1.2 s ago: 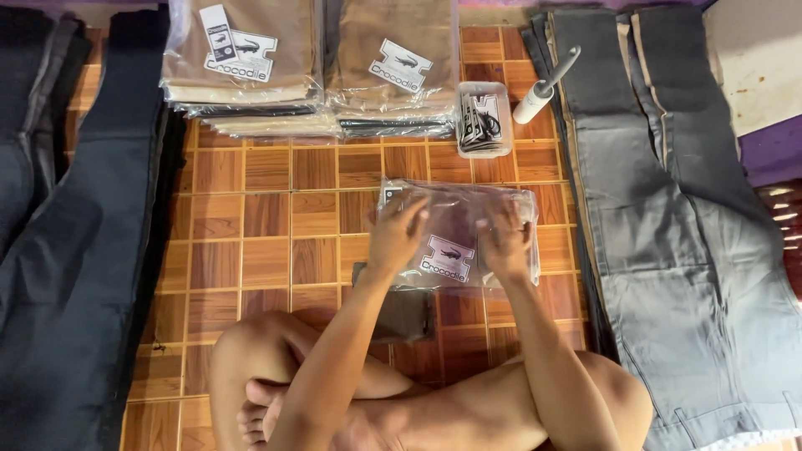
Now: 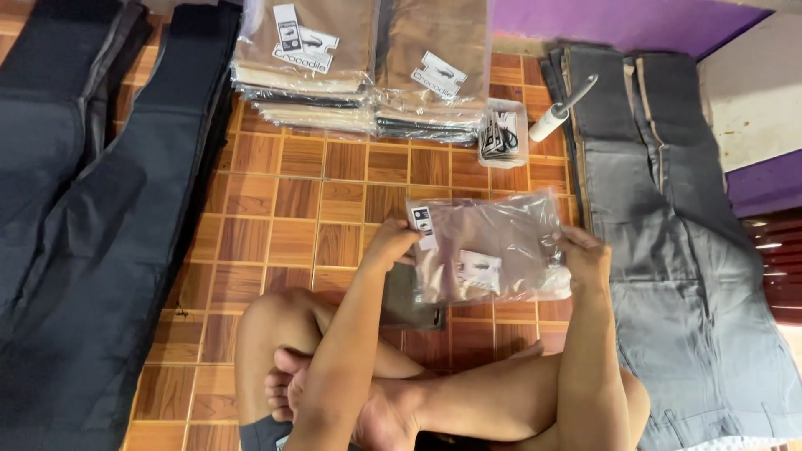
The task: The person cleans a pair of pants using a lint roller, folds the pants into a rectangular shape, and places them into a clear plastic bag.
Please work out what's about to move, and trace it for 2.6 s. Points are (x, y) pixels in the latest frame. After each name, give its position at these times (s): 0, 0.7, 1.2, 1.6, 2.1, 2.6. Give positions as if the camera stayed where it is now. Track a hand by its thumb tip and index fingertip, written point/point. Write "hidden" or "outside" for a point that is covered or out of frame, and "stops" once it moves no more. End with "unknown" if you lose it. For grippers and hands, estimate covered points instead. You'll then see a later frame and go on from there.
brown pants in clear plastic bag: (486, 248) (448, 47) (442, 46) (444, 33) stops
left hand: (425, 235)/(419, 232) (429, 101)/(425, 110) (389, 86)/(389, 85) (388, 137)/(378, 125) (388, 158)/(369, 133) (387, 154)/(366, 125)
right hand: (550, 236)/(556, 229) (463, 16)/outside (491, 87)/(498, 81) (513, 71)/(514, 69) outside outside

